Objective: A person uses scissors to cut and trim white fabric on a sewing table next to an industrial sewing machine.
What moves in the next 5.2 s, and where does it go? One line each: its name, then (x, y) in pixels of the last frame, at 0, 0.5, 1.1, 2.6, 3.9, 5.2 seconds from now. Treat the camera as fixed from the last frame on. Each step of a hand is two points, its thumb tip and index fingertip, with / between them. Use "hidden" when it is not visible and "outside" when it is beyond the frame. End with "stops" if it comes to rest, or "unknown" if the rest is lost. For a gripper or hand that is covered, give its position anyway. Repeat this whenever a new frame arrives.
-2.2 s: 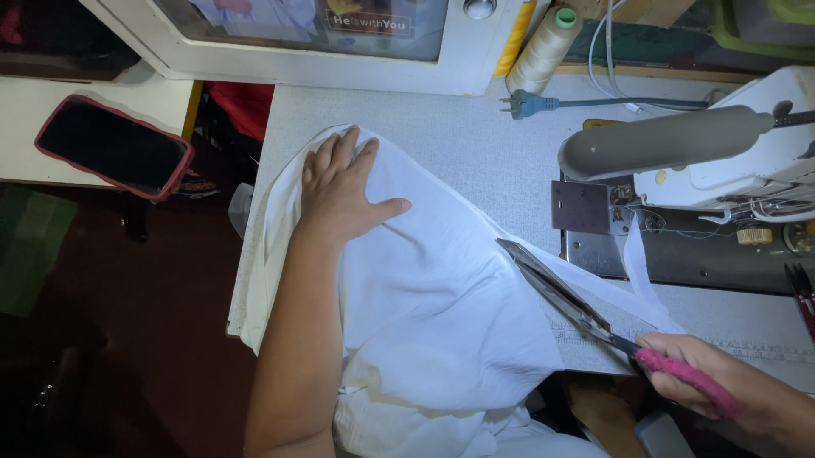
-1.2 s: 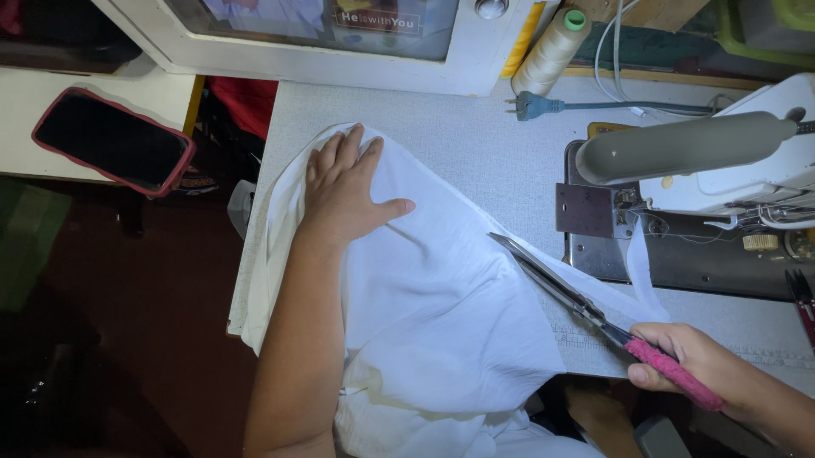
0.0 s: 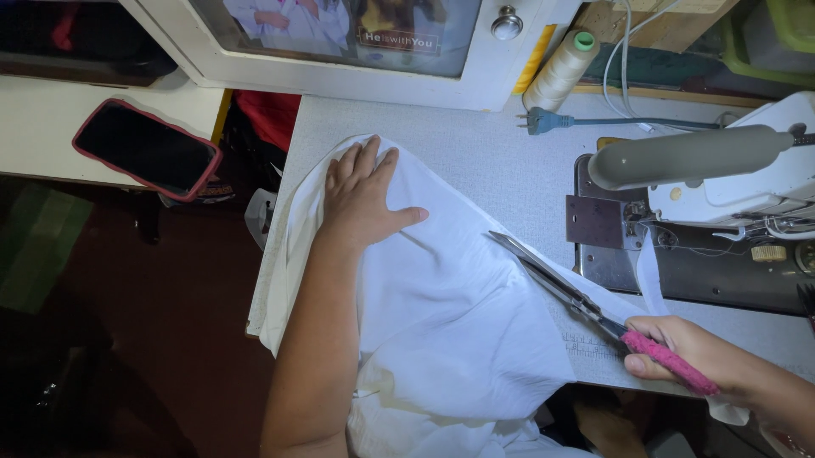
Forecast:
large scissors with pink-wrapped handle: (593, 314) (589, 312) (587, 311) (563, 292) (548, 274) (536, 261)
right hand: (622, 362)/(654, 359) (609, 361)/(645, 359) (604, 359)/(641, 360) (583, 335)/(617, 331) (567, 313)/(602, 310) (558, 299)/(595, 296)

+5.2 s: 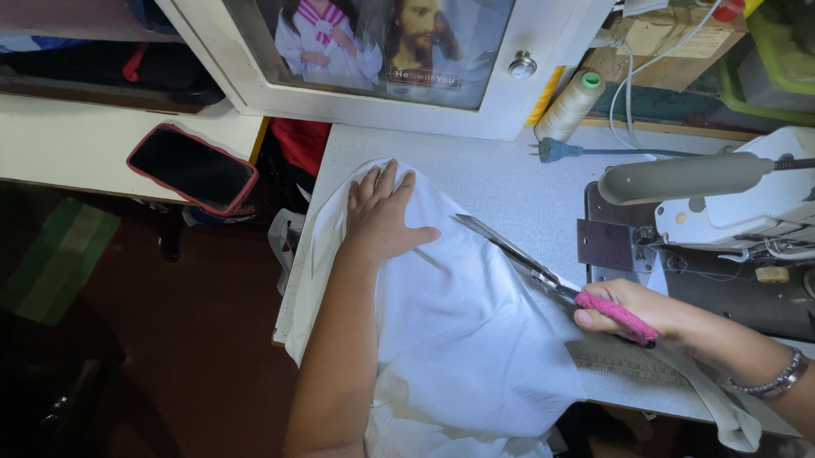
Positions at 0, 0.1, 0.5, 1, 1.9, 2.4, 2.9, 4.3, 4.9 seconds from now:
large scissors with pink-wrapped handle: (550, 281) (549, 280) (554, 279) (555, 275) (553, 272) (535, 262) (530, 263) (514, 251) (512, 254)
right hand: (573, 319)/(608, 316) (572, 316)/(608, 314) (580, 311)/(612, 313) (578, 315)/(612, 309) (571, 313)/(602, 309) (553, 302)/(586, 295) (545, 303)/(574, 306) (528, 294)/(556, 295) (526, 294)/(554, 297)

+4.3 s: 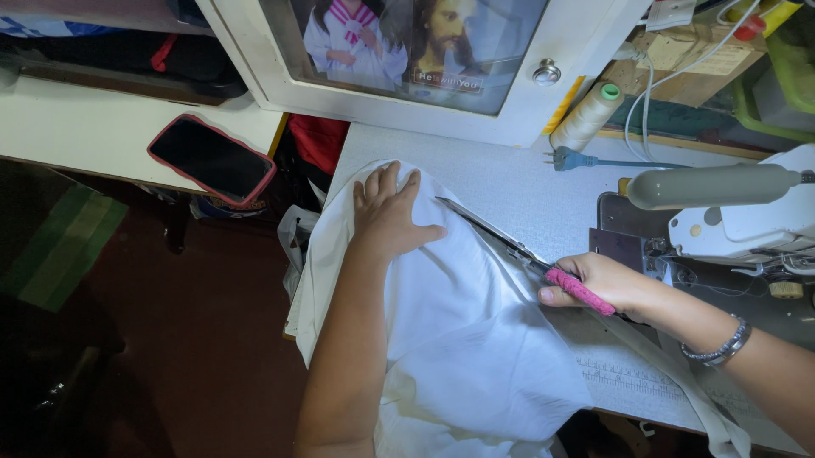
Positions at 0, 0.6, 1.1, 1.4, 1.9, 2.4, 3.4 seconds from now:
large scissors with pink-wrapped handle: (525, 257) (523, 260) (513, 251) (515, 254) (511, 249) (513, 249) (530, 184)
left hand: (442, 232)/(416, 176) (443, 232)/(415, 175) (444, 232)/(411, 173) (443, 233)/(410, 174) (444, 235)/(410, 174) (446, 236)/(409, 173) (482, 259)/(435, 191)
right hand: (538, 300)/(564, 302) (535, 300)/(563, 304) (524, 288)/(550, 294) (527, 289)/(551, 293) (522, 288)/(550, 295) (523, 289)/(550, 296) (581, 235)/(569, 210)

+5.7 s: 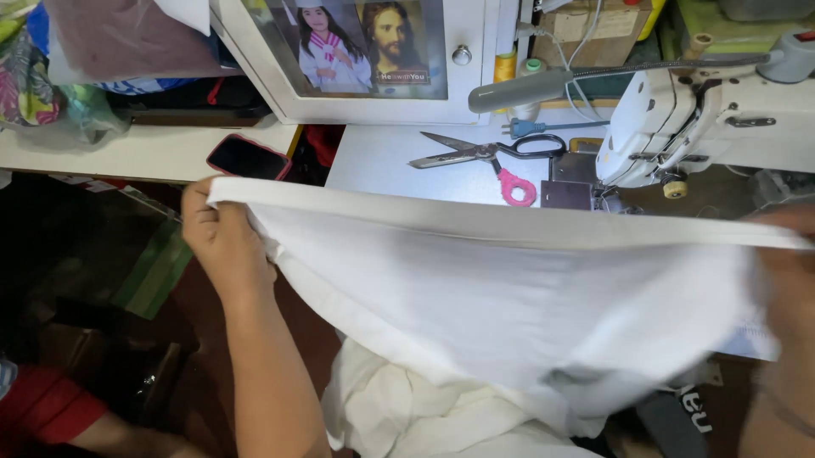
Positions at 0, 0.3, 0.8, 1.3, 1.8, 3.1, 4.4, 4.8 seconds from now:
white fabric garment: (490, 324) (453, 308) (450, 299) (451, 296) (441, 295) (446, 285) (438, 303) (441, 283)
left hand: (224, 189)/(237, 187) (284, 221)/(286, 216) (302, 205)/(293, 207) (312, 239)/(297, 227) (294, 237)/(300, 225) (382, 196)/(353, 174) stops

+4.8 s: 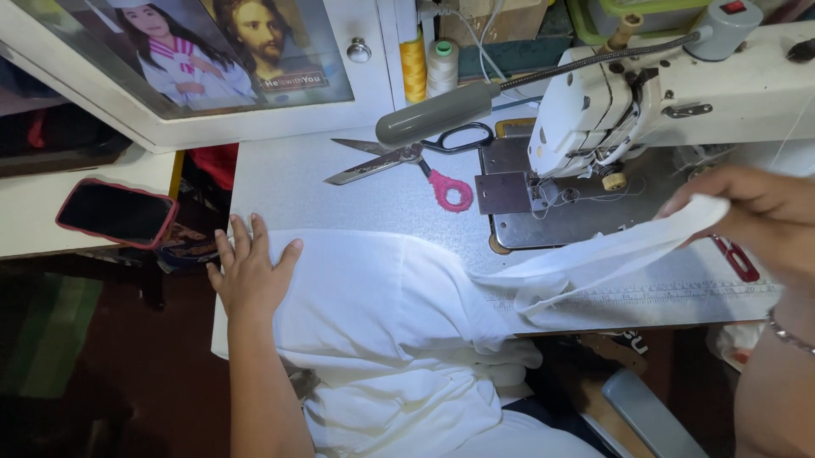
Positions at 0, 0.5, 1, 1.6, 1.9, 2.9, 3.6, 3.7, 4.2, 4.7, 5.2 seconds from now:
large scissors with pink-wrapped handle: (411, 153) (411, 153) (411, 153) (411, 153) (411, 153) (411, 153) (417, 157) (418, 154) (434, 176) (589, 345) (582, 353)
white fabric garment: (385, 328) (388, 328) (393, 330) (395, 325) (394, 322) (393, 325) (367, 327) (364, 330) (361, 338) stops
left hand: (295, 239)/(254, 216) (295, 238)/(253, 216) (304, 235)/(258, 215) (297, 226)/(256, 202) (278, 223)/(240, 199) (382, 312)/(355, 275) (475, 332)/(458, 286) (469, 333)/(452, 286) (464, 332)/(447, 297) (464, 317)/(454, 310) (458, 316)/(458, 317)
right hand: (687, 216)/(666, 205) (500, 356)/(483, 337) (522, 259)/(521, 250) (486, 293)/(467, 248) (486, 291)/(468, 252) (447, 309)/(426, 260) (464, 186)/(456, 163) (459, 187)/(453, 170) (475, 211)/(481, 206) (622, 402)/(648, 395) (618, 404)/(643, 400)

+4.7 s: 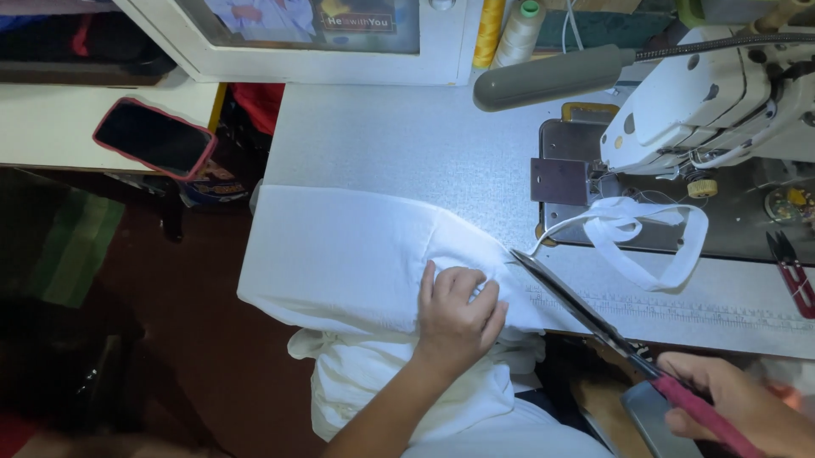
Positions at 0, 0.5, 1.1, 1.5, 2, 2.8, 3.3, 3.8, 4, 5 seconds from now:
large scissors with pink-wrapped handle: (627, 350) (617, 357) (586, 323) (586, 325) (589, 322) (581, 311) (569, 308) (570, 312) (566, 310) (547, 297)
right hand: (649, 412)/(674, 409) (643, 413)/(668, 414) (618, 381)/(637, 378) (614, 385)/(641, 382) (616, 379)/(655, 374) (614, 365)/(643, 358) (598, 363)/(635, 356) (596, 363)/(637, 355) (593, 360)/(624, 356) (568, 346)/(601, 340)

